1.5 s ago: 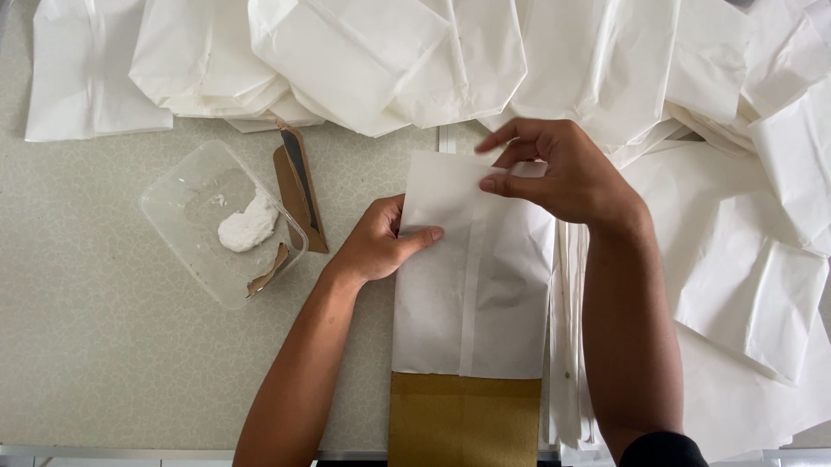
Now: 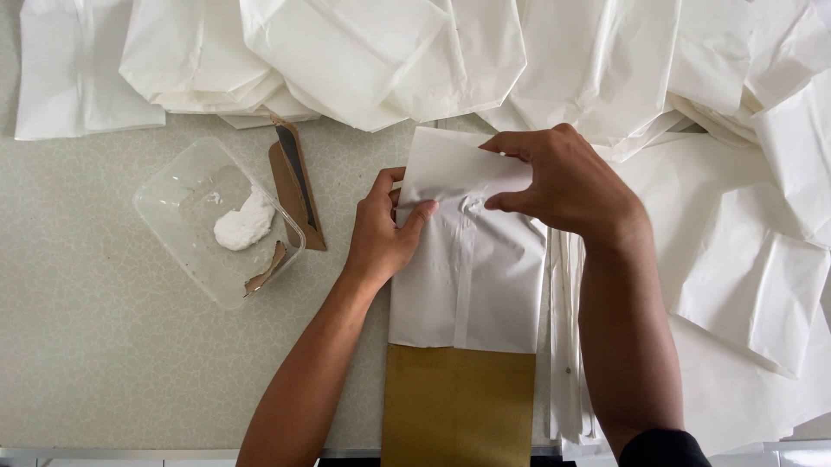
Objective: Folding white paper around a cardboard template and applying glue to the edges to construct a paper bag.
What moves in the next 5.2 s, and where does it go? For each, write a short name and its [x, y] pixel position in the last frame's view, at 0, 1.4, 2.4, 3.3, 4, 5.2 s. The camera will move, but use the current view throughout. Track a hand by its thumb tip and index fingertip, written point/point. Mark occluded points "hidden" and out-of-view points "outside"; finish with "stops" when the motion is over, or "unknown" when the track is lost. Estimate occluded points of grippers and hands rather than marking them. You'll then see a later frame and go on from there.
golden cardboard template: [458, 402] [443, 396] [447, 392] [449, 396] stops
left hand: [431, 202]/[418, 175] [425, 201]/[418, 187] [427, 208]/[413, 174] [431, 206]/[423, 197] [462, 250]/[430, 223] [452, 229]/[441, 217]
right hand: [484, 203]/[478, 156] [462, 207]/[472, 172] [482, 195]/[474, 188] [526, 211]/[541, 163] [484, 238]/[493, 218] [488, 231]/[505, 206]

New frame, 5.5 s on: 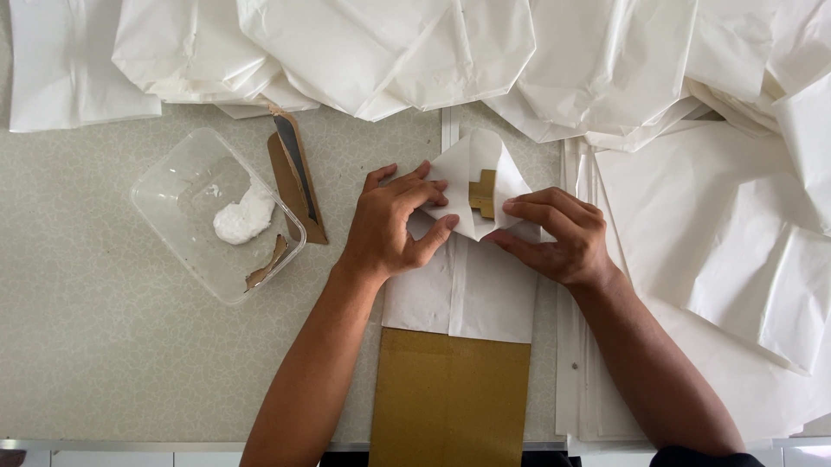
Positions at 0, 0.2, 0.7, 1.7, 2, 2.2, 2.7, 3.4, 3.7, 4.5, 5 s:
white paper bag: [461, 250] [461, 251] [460, 256] [464, 257] [464, 256] [465, 254] [465, 252] [465, 254] [465, 253] [447, 303] [480, 255]
small cardboard glue spreader: [267, 262] [267, 262] [267, 262] [267, 262] [267, 262] [267, 262] [267, 262] [267, 262] [267, 262] [267, 262] [239, 275]
left hand: [457, 221]/[444, 208] [457, 222]/[444, 209] [459, 226]/[446, 210] [449, 213]/[436, 223] [452, 234]/[452, 211] [456, 250]/[460, 200] [457, 263]/[467, 194] [460, 262]/[466, 191] [459, 231]/[466, 195] [396, 149]/[360, 197] [478, 233]/[481, 183]
right hand: [500, 227]/[510, 209] [488, 236]/[483, 225] [474, 245]/[486, 245] [500, 222]/[491, 232] [478, 254]/[479, 239] [478, 251]/[478, 246] [477, 256]/[478, 251] [482, 214]/[473, 177] [480, 199]/[474, 179] [368, 223]/[359, 197] [215, 279]/[196, 276]

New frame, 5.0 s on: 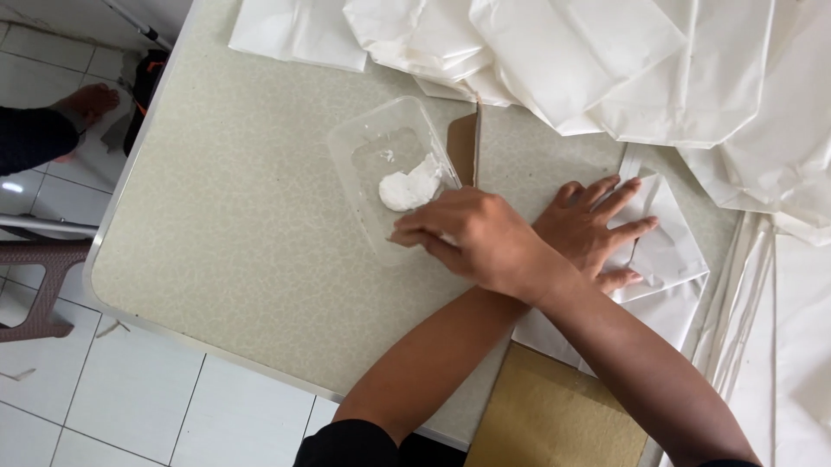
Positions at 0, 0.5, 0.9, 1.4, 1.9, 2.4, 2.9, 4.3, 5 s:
white paper bag: [626, 296] [630, 293] [623, 286] [615, 295] [617, 291] [612, 292] [615, 273] stops
golden cardboard template: [558, 418] [558, 418] [558, 418] [558, 418] [558, 418] [557, 423] [582, 422] [566, 422] [566, 422]
small cardboard glue spreader: [405, 239] [408, 182] [407, 184] [669, 173] [678, 263] [654, 268] [642, 250] [632, 260] [624, 279]
clear plastic glue container: [393, 176] [393, 176] [379, 196] stops
left hand: [635, 274]/[649, 226] [633, 278]/[648, 225] [630, 275]/[646, 221] [632, 280]/[658, 229] [623, 242]/[656, 231] [619, 239]/[640, 236] [613, 225]/[630, 211] [601, 248]/[631, 216] [603, 248]/[632, 217]
right hand: [409, 237]/[396, 229] [412, 182]/[400, 170] [424, 181]/[419, 161] [726, 206]/[737, 185] [710, 261]/[711, 251] [689, 266]/[654, 244] [685, 249]/[660, 225] [628, 266]/[649, 226] [629, 291]/[639, 244]

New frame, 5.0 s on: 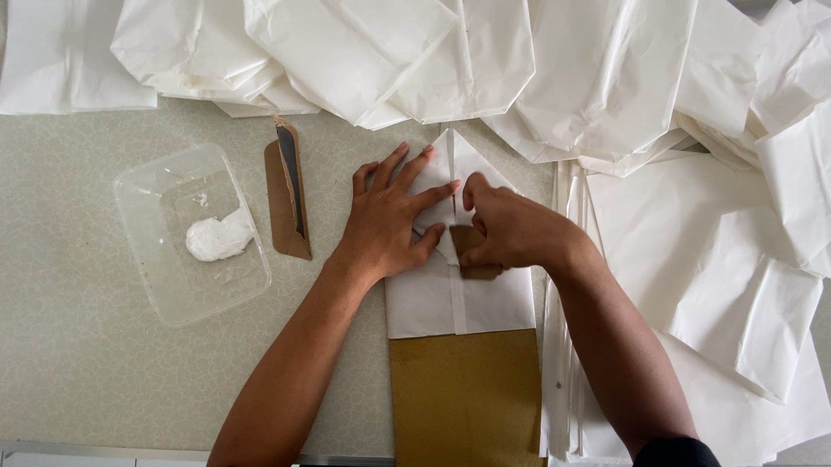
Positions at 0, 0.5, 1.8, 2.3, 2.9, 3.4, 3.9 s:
white paper bag: [452, 253] [452, 254] [452, 255] [455, 265] [457, 249] [447, 285] [458, 252]
small cardboard glue spreader: [474, 250] [471, 237] [472, 234] [465, 234] [233, 275] [245, 272] [245, 272]
left hand: [439, 228]/[456, 192] [438, 227]/[456, 191] [438, 227]/[455, 191] [434, 232]/[455, 194] [438, 222]/[456, 178] [453, 222]/[464, 177] [437, 235]/[458, 190]
right hand: [468, 263]/[469, 216] [460, 254]/[473, 209] [456, 254]/[471, 203] [452, 249]/[465, 204] [239, 269]/[233, 285] [322, 230]/[316, 228] [489, 165]/[496, 148]

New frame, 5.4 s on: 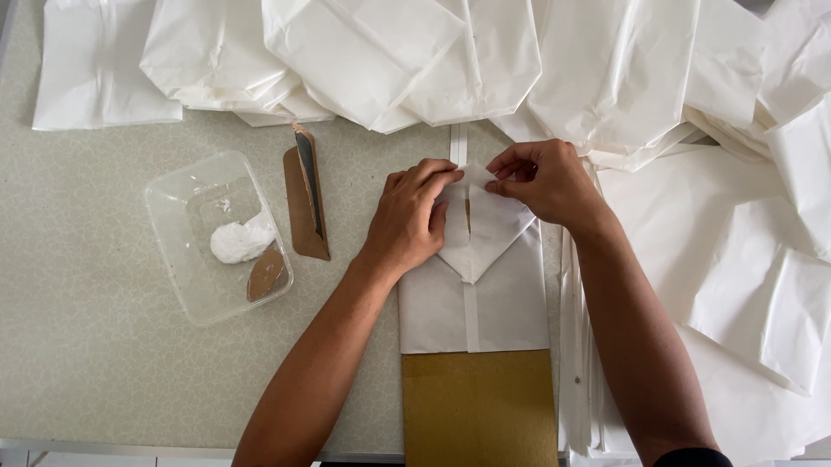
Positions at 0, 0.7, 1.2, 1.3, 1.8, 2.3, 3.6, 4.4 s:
left hand: [441, 206]/[460, 180] [445, 203]/[461, 192] [448, 196]/[449, 169] [449, 190]/[445, 168] [445, 191]/[447, 192] [446, 203]/[457, 208] [437, 197]/[447, 179] [450, 190]/[447, 184]
right hand: [494, 193]/[494, 176] [485, 188]/[494, 183] [489, 196]/[491, 175] [485, 194]/[489, 175] [488, 193]/[491, 186] [487, 210]/[485, 200] [503, 192]/[494, 181] [490, 195]/[490, 188]

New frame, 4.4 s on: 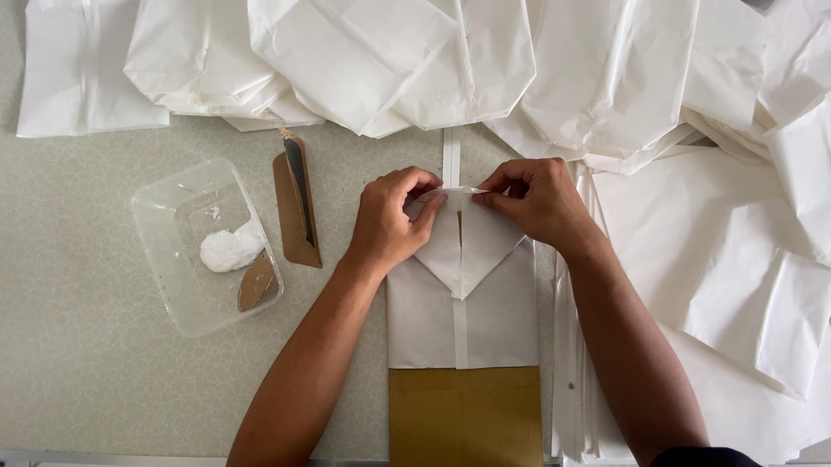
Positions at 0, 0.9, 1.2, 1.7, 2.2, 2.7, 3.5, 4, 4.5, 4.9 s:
left hand: [442, 196]/[439, 189] [437, 196]/[440, 200] [439, 215]/[440, 216] [444, 221]/[456, 222] [456, 219]/[459, 220] [457, 224]/[466, 223] [445, 235]/[461, 229] [441, 262]/[465, 237] [451, 277]/[459, 243] [457, 273]/[458, 267]
right hand: [483, 200]/[483, 193] [484, 206]/[486, 201] [484, 217]/[481, 209] [485, 221]/[465, 199] [510, 205]/[488, 205] [494, 213]/[479, 210] [485, 217]/[478, 204] [474, 285]/[473, 250] [493, 253]/[495, 250] [492, 253]/[489, 254]

